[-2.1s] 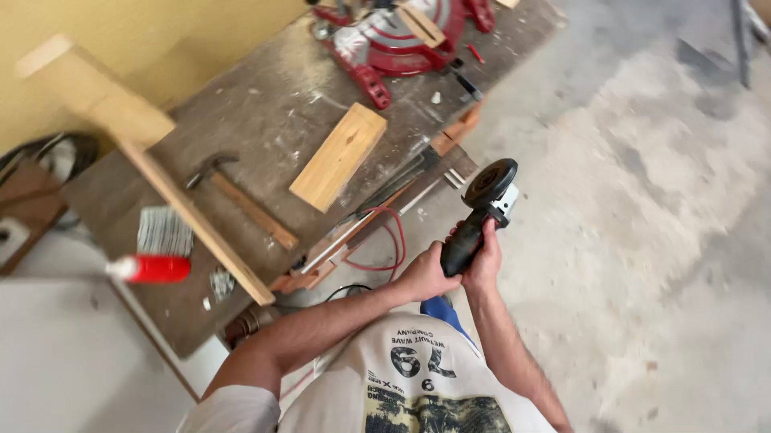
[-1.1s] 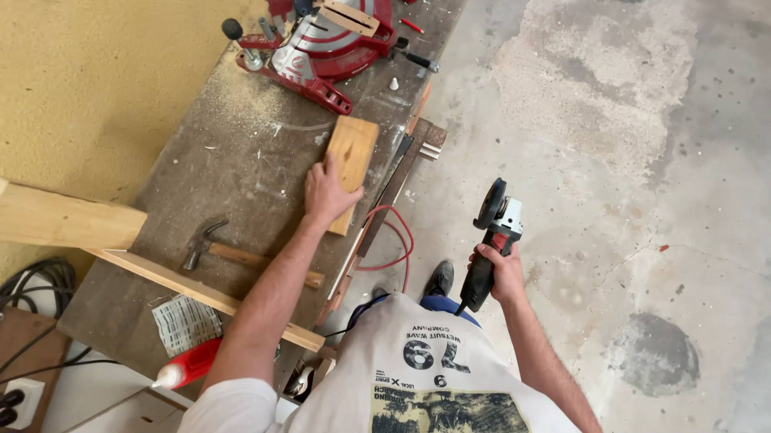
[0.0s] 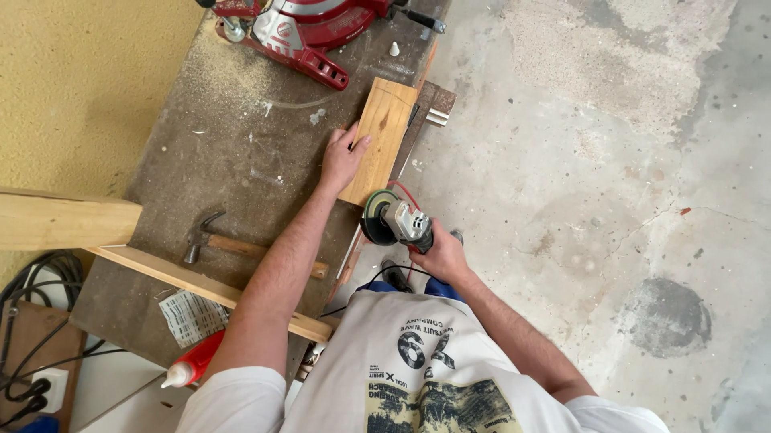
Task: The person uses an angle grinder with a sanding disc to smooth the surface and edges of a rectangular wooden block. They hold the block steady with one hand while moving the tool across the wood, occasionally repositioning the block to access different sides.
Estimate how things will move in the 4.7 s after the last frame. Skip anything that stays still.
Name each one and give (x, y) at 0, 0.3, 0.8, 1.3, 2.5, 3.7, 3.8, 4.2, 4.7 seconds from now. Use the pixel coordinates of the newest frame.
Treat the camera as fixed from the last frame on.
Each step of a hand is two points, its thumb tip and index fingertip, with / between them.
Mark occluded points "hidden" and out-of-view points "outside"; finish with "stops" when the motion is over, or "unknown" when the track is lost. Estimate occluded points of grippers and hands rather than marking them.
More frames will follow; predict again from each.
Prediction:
angle grinder: (404, 224) (412, 182) (440, 120) (405, 207) (438, 132) (414, 190) (425, 159) (413, 185) (400, 220)
right hand: (410, 254)/(425, 227) (415, 213)/(433, 189) (432, 152)/(452, 129) (410, 237)/(425, 212) (422, 158)/(441, 141) (397, 212)/(411, 200) (410, 183)/(421, 171) (399, 207)/(413, 195) (387, 244)/(400, 226)

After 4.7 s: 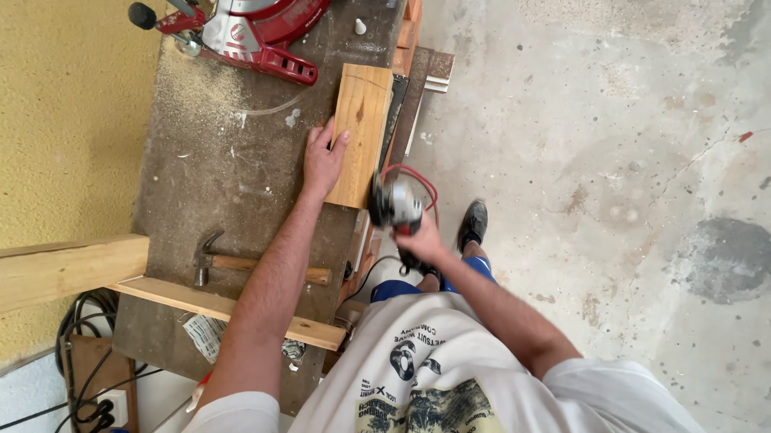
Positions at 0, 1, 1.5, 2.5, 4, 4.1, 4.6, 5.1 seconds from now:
angle grinder: (400, 210) (393, 239) (392, 235) (396, 214) (398, 219) (405, 195) (413, 157) (410, 157)
right hand: (389, 239)/(401, 216) (380, 261)/(396, 240) (380, 259)/(397, 239) (383, 237)/(397, 218) (390, 248)/(408, 225) (391, 227)/(407, 203) (401, 187)/(416, 169) (396, 187)/(410, 171)

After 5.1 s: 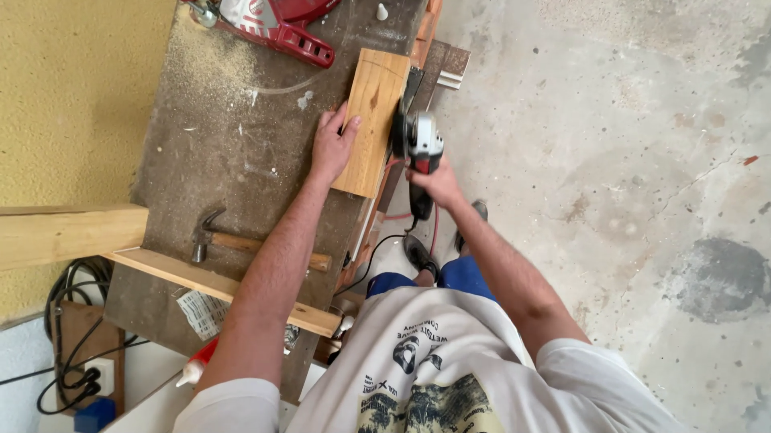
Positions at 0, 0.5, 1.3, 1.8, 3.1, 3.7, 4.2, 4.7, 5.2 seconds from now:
angle grinder: (420, 147) (403, 232) (463, 214) (438, 185) (398, 119) (429, 149) (395, 164) (378, 173) (376, 180)
short rectangular wooden block: (371, 123) (372, 120) (353, 117) (357, 108) (355, 114) (355, 113) (354, 111) (354, 104) (355, 105)
left hand: (357, 121)/(348, 102) (357, 118)/(346, 90) (336, 128)/(337, 110) (362, 175)/(338, 160) (356, 181)/(334, 164) (352, 202)/(324, 157) (370, 61)/(378, 33) stops
right hand: (404, 176)/(420, 161) (394, 254)/(408, 230) (448, 237)/(466, 225) (424, 219)/(452, 182) (396, 169)/(415, 131) (421, 186)/(441, 155) (408, 199)/(416, 158) (393, 208)/(405, 171) (390, 214)/(402, 173)

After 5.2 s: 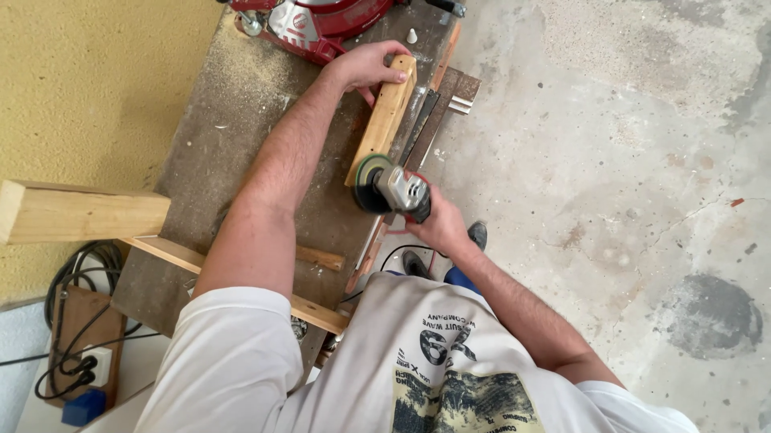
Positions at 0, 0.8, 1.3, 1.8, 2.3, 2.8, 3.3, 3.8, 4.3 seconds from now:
angle grinder: (396, 190) (418, 218) (459, 212) (416, 218) (438, 147) (443, 135) (412, 228) (418, 206) (451, 126)
short rectangular wooden block: (383, 120) (384, 125) (391, 133) stops
left hand: (403, 80)/(410, 60) (405, 92)/(396, 45) (388, 101)/(385, 82) (381, 101)/(385, 88) (381, 103)/(385, 88) (382, 104)/(385, 88) (383, 101)/(386, 87) (382, 101)/(385, 87) (391, 111)/(383, 91)
right hand: (408, 223)/(421, 186) (423, 249)/(437, 224) (456, 242)/(474, 220) (432, 250)/(446, 219) (447, 185)/(464, 157) (450, 172)/(466, 145) (427, 259)/(440, 225) (427, 239)/(445, 211) (433, 159)/(452, 138)

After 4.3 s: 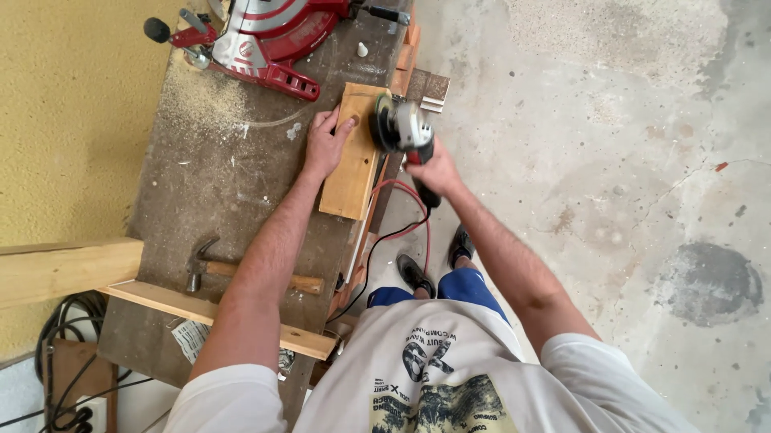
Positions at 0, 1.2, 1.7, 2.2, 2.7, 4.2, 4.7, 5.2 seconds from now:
angle grinder: (411, 135) (410, 148) (397, 209) (397, 209) (391, 229) (410, 144) (387, 239) (383, 243)
right hand: (397, 169)/(415, 146) (396, 175)/(410, 161) (381, 235)/(395, 216) (383, 233)/(398, 208) (382, 255)/(395, 232) (396, 167)/(409, 153) (379, 261)/(389, 239) (374, 266)/(385, 244)

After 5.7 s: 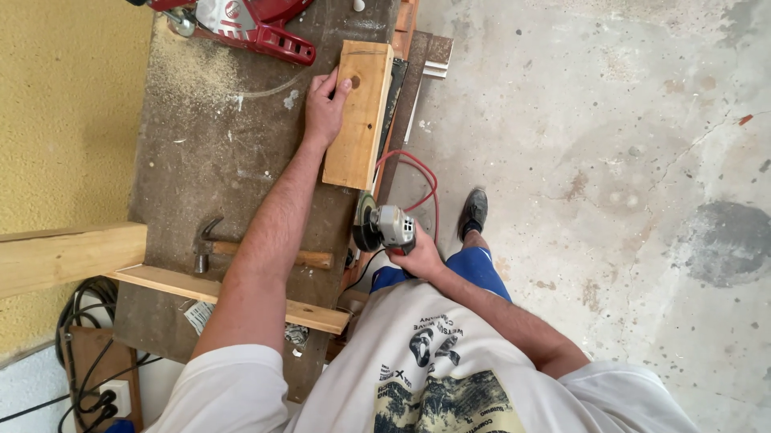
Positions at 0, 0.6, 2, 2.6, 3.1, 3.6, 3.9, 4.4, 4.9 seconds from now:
angle grinder: (390, 229) (409, 150) (478, 192) (482, 187) (398, 174) (388, 120) (398, 63) (399, 69) (437, 143)
short rectangular wooden block: (358, 115) (359, 116) (361, 119) (323, 109) (355, 105) (356, 107) stops
left hand: (347, 80)/(339, 66) (351, 85)/(342, 66) (376, 183)/(340, 141) (342, 174)/(316, 166) (363, 177)/(338, 164) (364, 175)/(338, 165) (364, 174)/(338, 165) (363, 174)/(338, 163) (307, 132)/(307, 124)
right hand: (388, 251)/(396, 217) (397, 180)/(409, 158) (458, 215)/(480, 201) (463, 215)/(486, 199) (409, 214)/(426, 183) (401, 166)/(416, 129) (407, 111)/(421, 71) (407, 120)/(418, 81) (439, 180)/(456, 148)

